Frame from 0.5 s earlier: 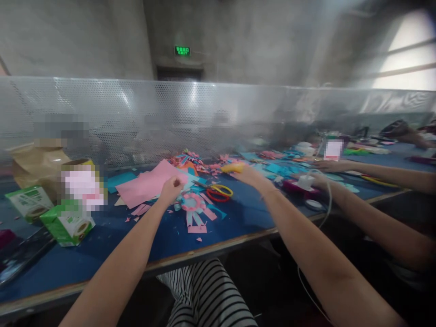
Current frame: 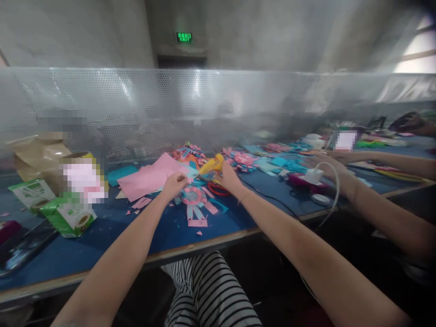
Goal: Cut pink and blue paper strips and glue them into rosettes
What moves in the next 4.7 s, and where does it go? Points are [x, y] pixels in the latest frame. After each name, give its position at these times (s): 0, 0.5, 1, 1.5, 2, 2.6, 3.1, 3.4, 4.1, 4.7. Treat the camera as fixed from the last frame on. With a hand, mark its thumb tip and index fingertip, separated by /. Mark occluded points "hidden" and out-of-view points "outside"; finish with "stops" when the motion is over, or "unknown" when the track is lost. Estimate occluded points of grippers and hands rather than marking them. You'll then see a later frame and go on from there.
left hand: [188, 180]/[186, 181] [189, 180]/[187, 181] [190, 180]/[187, 182] [190, 180]/[187, 182] [190, 180]/[187, 182] [190, 180]/[188, 181] [190, 180]/[188, 182] [191, 180]/[188, 182] [190, 180]/[188, 182] [178, 179]/[178, 180]

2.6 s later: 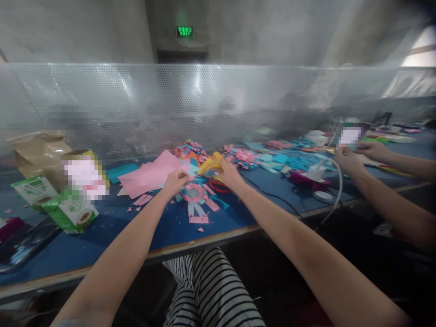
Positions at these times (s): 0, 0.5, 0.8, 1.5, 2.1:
left hand: [191, 177]/[188, 178] [191, 177]/[189, 179] [191, 177]/[188, 179] [191, 177]/[188, 179] [178, 176]/[178, 177]

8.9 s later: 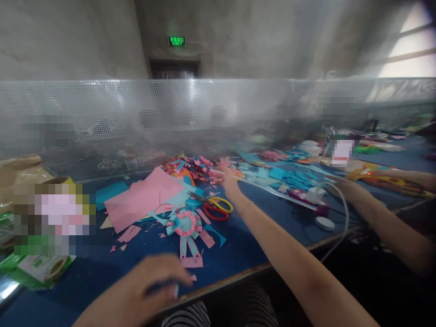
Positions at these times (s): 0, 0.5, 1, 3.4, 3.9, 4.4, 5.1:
long translucent glue stick: [278, 193] [269, 202] [241, 205] hidden hidden hidden [378, 264]
left hand: [171, 270]/[183, 259] [172, 204]/[177, 202] [185, 213]/[184, 211] [181, 210]/[184, 211] stops
right hand: [221, 168]/[218, 170] [211, 182]/[210, 183] [194, 173]/[191, 177] unknown

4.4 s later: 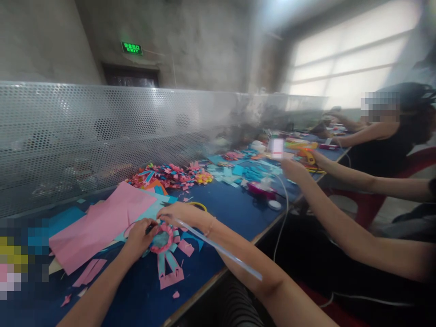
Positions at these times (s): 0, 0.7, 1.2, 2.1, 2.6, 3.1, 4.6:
pink and blue paper rosette: [162, 239] [162, 239] [162, 239] [162, 239] [162, 239] [162, 245] [155, 218]
long translucent glue stick: hidden [306, 231] [391, 172] hidden hidden hidden hidden
left hand: [157, 226]/[158, 228] [156, 227]/[158, 228] [155, 228]/[157, 228] [142, 227]/[142, 231] [143, 228]/[142, 232] [157, 233]/[152, 235] [151, 223]/[144, 218]

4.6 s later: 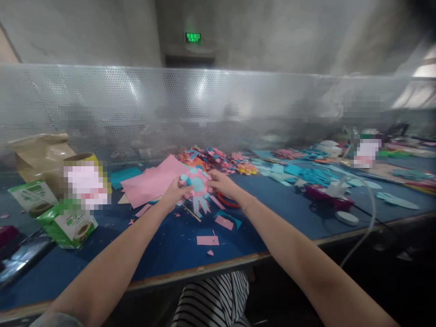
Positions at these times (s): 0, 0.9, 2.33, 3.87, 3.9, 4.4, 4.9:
pink and blue paper rosette: [198, 185] [190, 184] hidden [195, 208] stops
red and yellow scissors: [226, 199] [229, 199] [228, 199] [252, 177] [249, 179] [237, 195] hidden
left hand: [196, 186]/[189, 182] [183, 184]/[181, 181] unknown
right hand: [204, 184]/[204, 178] [218, 192]/[216, 189] [214, 190]/[216, 190] [246, 163]/[243, 164] [243, 166]/[241, 165] [221, 192]/[224, 182] unknown

